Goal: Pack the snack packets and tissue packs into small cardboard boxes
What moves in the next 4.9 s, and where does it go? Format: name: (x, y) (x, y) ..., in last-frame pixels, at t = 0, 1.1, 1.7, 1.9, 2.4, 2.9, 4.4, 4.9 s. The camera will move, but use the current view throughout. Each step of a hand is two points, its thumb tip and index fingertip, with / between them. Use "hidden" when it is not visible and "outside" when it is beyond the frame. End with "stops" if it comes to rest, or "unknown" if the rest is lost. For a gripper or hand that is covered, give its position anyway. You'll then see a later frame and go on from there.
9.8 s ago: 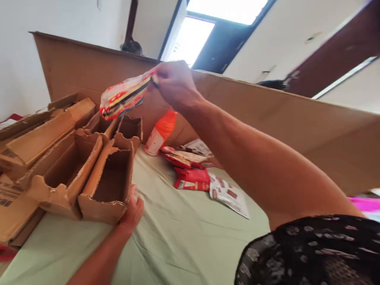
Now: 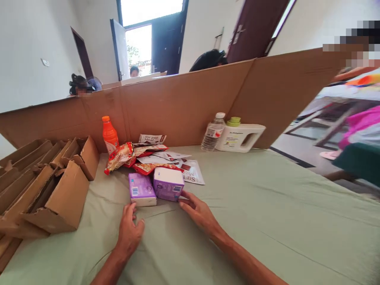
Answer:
small open cardboard box: (61, 198) (131, 253) (127, 243) (141, 240) (143, 238) (140, 238) (144, 238) (144, 238)
red and beige Three Squirrels pouch: (147, 149) (147, 149) (147, 149) (147, 149) (147, 149) (147, 149) (145, 151) (175, 132)
left hand: (137, 221)/(136, 204) outside (113, 283)/(97, 257) (125, 273)/(112, 253) (125, 273)/(113, 253) (122, 267)/(112, 252) unknown
right hand: (180, 204)/(175, 193) (184, 206)/(180, 194) (177, 241)/(172, 240) (180, 230)/(188, 240) (179, 229)/(184, 236) (171, 225)/(177, 234) (151, 148)/(151, 150) (183, 118)/(184, 126)

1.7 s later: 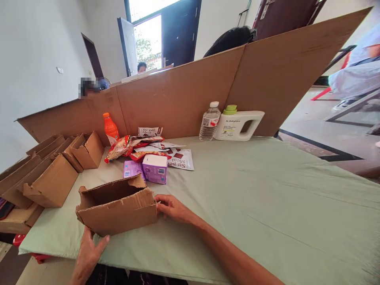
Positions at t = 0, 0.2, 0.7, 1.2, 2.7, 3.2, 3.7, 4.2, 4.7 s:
small open cardboard box: (118, 207) (128, 206) (129, 204) (126, 204) (123, 198) stops
red and beige Three Squirrels pouch: (145, 140) (145, 140) (145, 140) (145, 140) (142, 142) (162, 123) (139, 156) (124, 235) (125, 256)
left hand: (105, 230)/(97, 218) (114, 227)/(108, 216) (115, 227)/(109, 216) (113, 223)/(108, 216) unknown
right hand: (154, 206)/(153, 208) (158, 199)/(165, 208) (158, 198)/(163, 206) (153, 197)/(159, 205) (145, 139)/(145, 140) (162, 110)/(166, 117) (130, 130)/(136, 133) (93, 220)/(109, 222) (111, 255)/(112, 252)

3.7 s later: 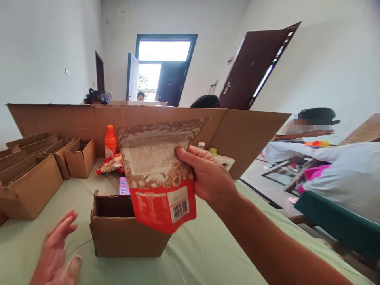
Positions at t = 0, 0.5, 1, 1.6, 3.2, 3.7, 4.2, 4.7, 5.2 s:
small open cardboard box: (128, 228) (128, 228) (128, 228) (135, 227) (127, 234) (130, 233) (134, 233) stops
red and beige Three Squirrels pouch: (160, 176) (141, 275) outside hidden (152, 229) stops
white Super Meal pouch: (167, 171) (167, 171) (167, 171) (167, 171) (167, 171) (167, 167) (184, 153) (139, 173) (139, 202)
left hand: (68, 249)/(66, 220) (117, 281)/(123, 248) (114, 271)/(115, 281) (108, 233)/(123, 227) (112, 247)/(129, 244) unknown
right hand: (175, 149)/(170, 153) (131, 246)/(132, 248) outside unknown

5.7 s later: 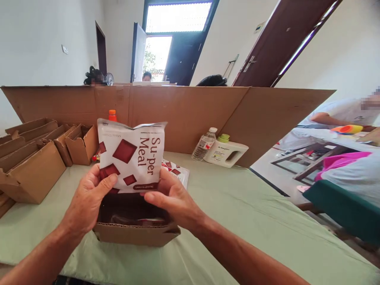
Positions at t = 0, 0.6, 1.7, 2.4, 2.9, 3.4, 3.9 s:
small open cardboard box: (135, 223) (138, 216) (137, 219) (138, 216) (133, 213) (131, 224) (133, 228)
white Super Meal pouch: (131, 156) (172, 173) (132, 215) (130, 212) (132, 213) (122, 217) (120, 218)
left hand: (121, 172)/(118, 163) (126, 230)/(121, 210) (114, 236)/(120, 246) (112, 234)/(120, 238) (115, 238)/(122, 239) (99, 243)/(116, 248) (105, 243)/(116, 247)
right hand: (148, 191)/(139, 170) (174, 189)/(169, 188) (162, 221)/(154, 229) (154, 216)/(146, 215) (152, 210)/(140, 211) (132, 220)/(133, 224) (118, 225)/(120, 223)

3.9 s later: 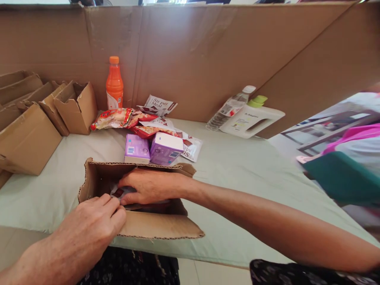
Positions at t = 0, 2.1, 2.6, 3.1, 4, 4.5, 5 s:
small open cardboard box: (137, 201) hidden (128, 198) (135, 201) stops
white Super Meal pouch: (123, 193) (139, 195) (139, 195) (139, 195) hidden hidden hidden
white Super Meal pouch: (191, 148) (185, 152) (209, 159) (213, 185) (127, 191) (122, 189) (119, 190)
right hand: (121, 202)/(123, 198) (180, 138)/(182, 136) (209, 156)/(213, 161) (264, 186)/(249, 180) (142, 193)/(143, 193) (127, 204)/(133, 190) (132, 200)/(131, 193)

